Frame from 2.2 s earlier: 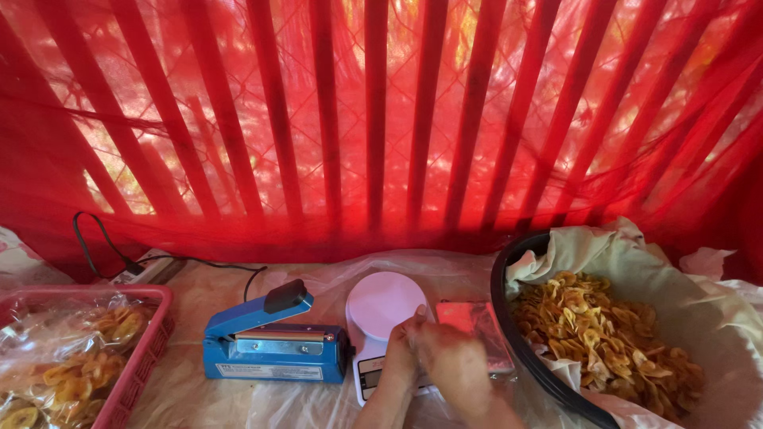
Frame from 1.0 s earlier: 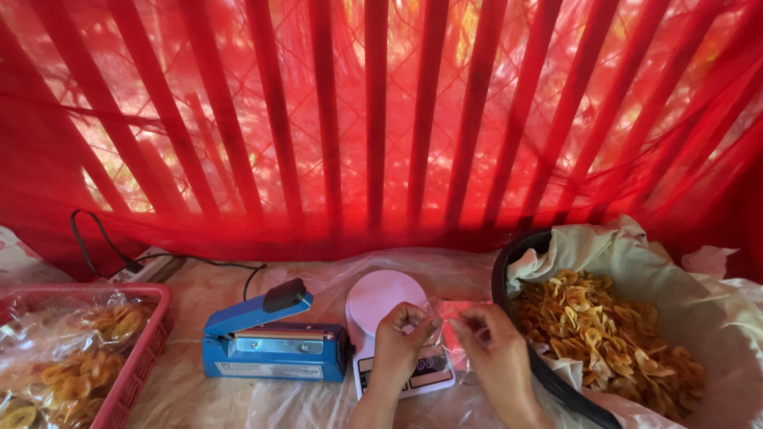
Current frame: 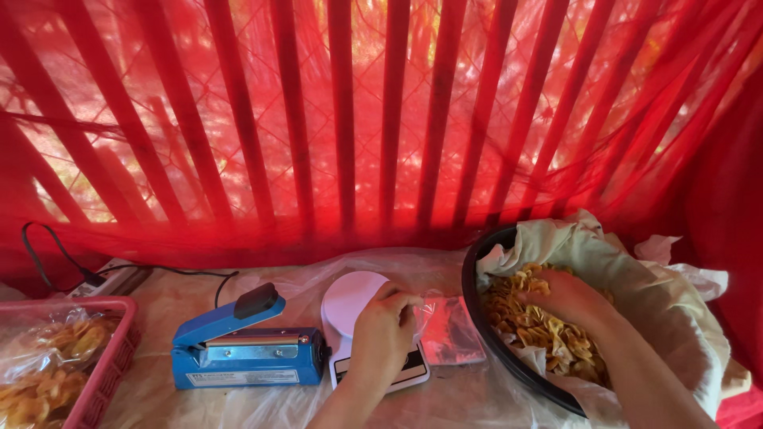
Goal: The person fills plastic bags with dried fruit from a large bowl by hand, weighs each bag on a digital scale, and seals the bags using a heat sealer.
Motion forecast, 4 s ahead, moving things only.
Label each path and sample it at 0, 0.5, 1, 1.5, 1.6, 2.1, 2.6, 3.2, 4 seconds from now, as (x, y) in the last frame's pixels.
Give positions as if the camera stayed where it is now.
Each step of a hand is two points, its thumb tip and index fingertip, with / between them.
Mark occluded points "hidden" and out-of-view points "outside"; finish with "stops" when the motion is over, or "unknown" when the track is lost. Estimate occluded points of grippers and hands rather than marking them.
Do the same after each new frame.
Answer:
small clear plastic bag: (424, 317) (424, 313) (424, 312) (438, 308) (438, 311) (429, 308) (434, 304) (437, 308) (424, 303)
handful of dried banana chips: hidden hidden hidden (453, 276) (443, 282) (442, 286) (453, 291) (444, 285) (425, 284)
left hand: (410, 309)/(418, 304) (414, 308)/(427, 295) (415, 307)/(426, 294) (443, 308)/(434, 282) (443, 307)/(433, 292) (427, 311)/(428, 286) (426, 295)/(432, 277) (430, 300)/(431, 273) (419, 300)/(415, 273)
right hand: (520, 297)/(532, 279) (551, 311)/(543, 297) (557, 294)/(549, 283) (466, 269)/(456, 258) (452, 272)/(443, 262) (448, 287)/(439, 273) (456, 291)/(448, 278) (441, 285)/(442, 275) (422, 293)/(424, 287)

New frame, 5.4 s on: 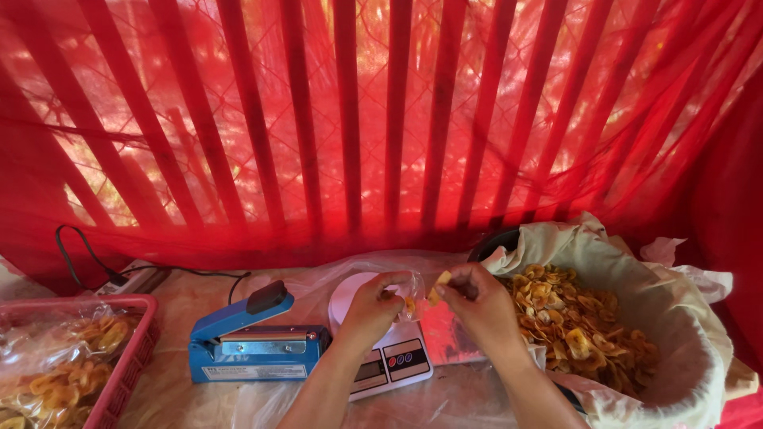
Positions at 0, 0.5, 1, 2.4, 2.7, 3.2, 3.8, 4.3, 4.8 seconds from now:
small clear plastic bag: (408, 303) (414, 312) (420, 312) (394, 313) (399, 316) (401, 319) (398, 321) (401, 322) (419, 320)
left hand: (399, 302)/(409, 276) (409, 315)/(415, 296) (413, 326)/(425, 292) (376, 303)/(395, 275) (390, 312)/(409, 283) (386, 315)/(407, 288) (385, 320)/(402, 290) (393, 323)/(410, 295) (402, 315)/(416, 293)
right hand: (440, 291)/(445, 286) (416, 303)/(410, 292) (444, 306)/(434, 297) (588, 315)/(586, 311) (590, 305)/(581, 298) (571, 333)/(573, 325) (578, 346)/(588, 323) (562, 310)/(554, 289) (431, 305)/(417, 286)

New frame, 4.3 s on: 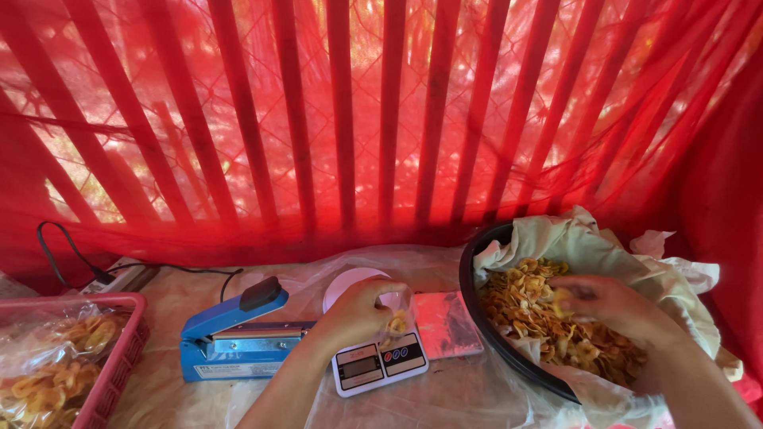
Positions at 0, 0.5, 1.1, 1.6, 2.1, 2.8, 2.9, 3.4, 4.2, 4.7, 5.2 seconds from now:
small clear plastic bag: (397, 318) (415, 316) (391, 290) (396, 294) (408, 303) (408, 291) (407, 290) (396, 293) (395, 295) (397, 297) (411, 299)
left hand: (389, 320)/(406, 291) (399, 311)/(412, 288) (379, 285)/(385, 260) (384, 289)/(394, 265) (403, 295)/(412, 271) (403, 286)/(408, 262) (405, 287)/(413, 263) (392, 290)/(400, 263) (389, 292)/(398, 265) (394, 287)/(398, 261) (413, 292)/(427, 277)
right hand: (557, 304)/(549, 283) (427, 301)/(413, 282) (541, 339)/(534, 309) (547, 303)/(539, 284) (502, 271)/(489, 250) (418, 268)/(409, 253) (431, 264)/(423, 249) (511, 304)/(508, 297) (594, 267)/(601, 265) (551, 337)/(549, 313) (493, 265)/(496, 256)

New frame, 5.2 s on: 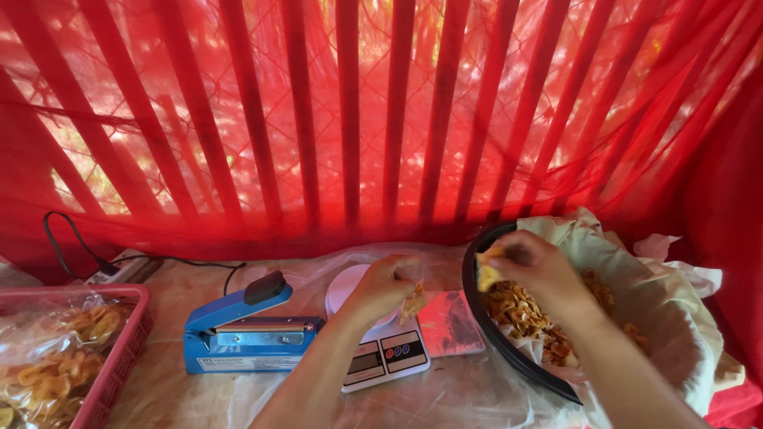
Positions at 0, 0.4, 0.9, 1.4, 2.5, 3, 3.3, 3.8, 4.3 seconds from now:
small clear plastic bag: (412, 297) (411, 298) (395, 311) (379, 306) (395, 294) (374, 272) (372, 294) (375, 296) (384, 294)
left hand: (414, 290)/(428, 275) (411, 295)/(423, 274) (388, 294)/(389, 296) (373, 275)/(371, 275) (366, 276)/(370, 270) (349, 291)/(352, 282) (357, 317)/(366, 304) (360, 314)/(367, 291) (372, 268)/(369, 268)
right hand: (494, 264)/(497, 255) (435, 290)/(424, 285) (433, 312)/(427, 311) (416, 298)/(410, 295) (425, 285)/(425, 286) (404, 285)/(392, 270) (408, 309)/(390, 301) (426, 361)/(398, 345) (409, 374)/(399, 343)

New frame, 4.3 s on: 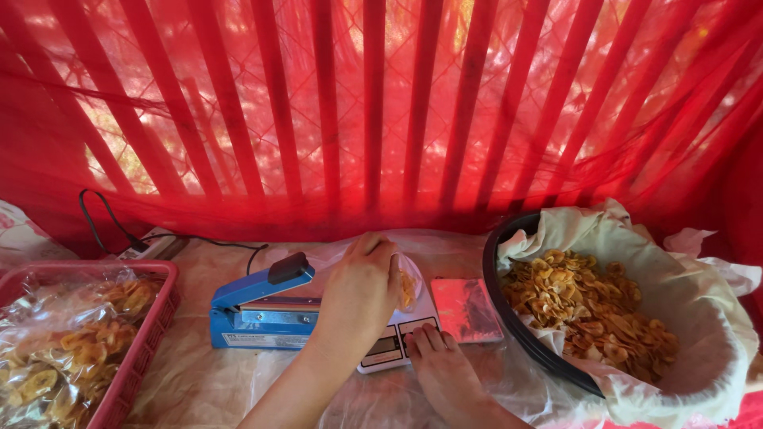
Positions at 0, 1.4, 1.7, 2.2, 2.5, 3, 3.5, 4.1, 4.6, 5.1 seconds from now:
small clear plastic bag: (405, 286) (424, 294) (416, 276) (391, 286) (390, 283) (390, 283) (404, 294) (415, 300) (421, 304) (415, 294)
left hand: (394, 260)/(391, 259) (399, 285)/(408, 277) (402, 265)/(401, 265) (385, 306)/(393, 296) (386, 311)/(397, 302) (385, 319)/(394, 301) (391, 271)/(395, 266) (401, 283)/(417, 276) (410, 289)/(428, 277) (400, 281)/(418, 268)
right hand: (425, 367)/(416, 335) (445, 285)/(446, 280) (440, 270)/(434, 262) (434, 318)/(412, 301) (464, 316)/(452, 306) (553, 344)/(540, 309) (572, 317)/(566, 297) (563, 308)/(563, 302) (474, 274)/(465, 262) (440, 289)/(427, 282)

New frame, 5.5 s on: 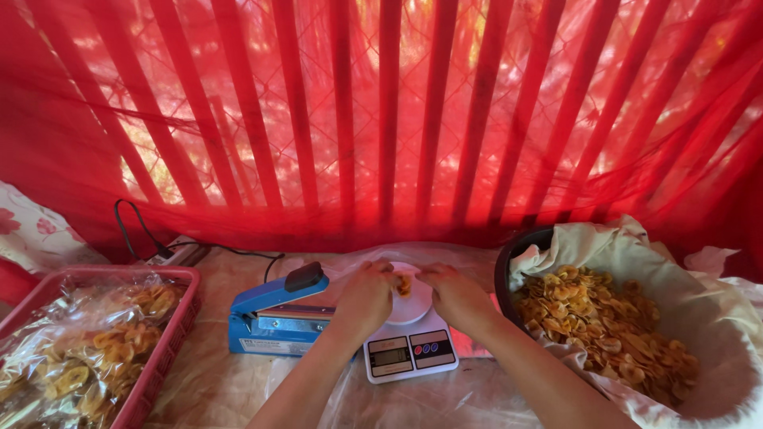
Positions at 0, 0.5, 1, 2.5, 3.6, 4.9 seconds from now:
small clear plastic bag: (403, 284) (393, 282) (393, 282) (393, 282) (414, 299) (445, 308)
left hand: (383, 292)/(400, 288) (381, 326)/(400, 309) (379, 323)/(397, 300) (380, 328)/(396, 302) (392, 303)/(387, 291) (423, 304)/(412, 265)
right hand: (435, 291)/(418, 278) (471, 335)/(457, 320) (493, 379)/(473, 376) (464, 309)/(448, 294) (442, 290)/(429, 274) (470, 305)/(463, 297)

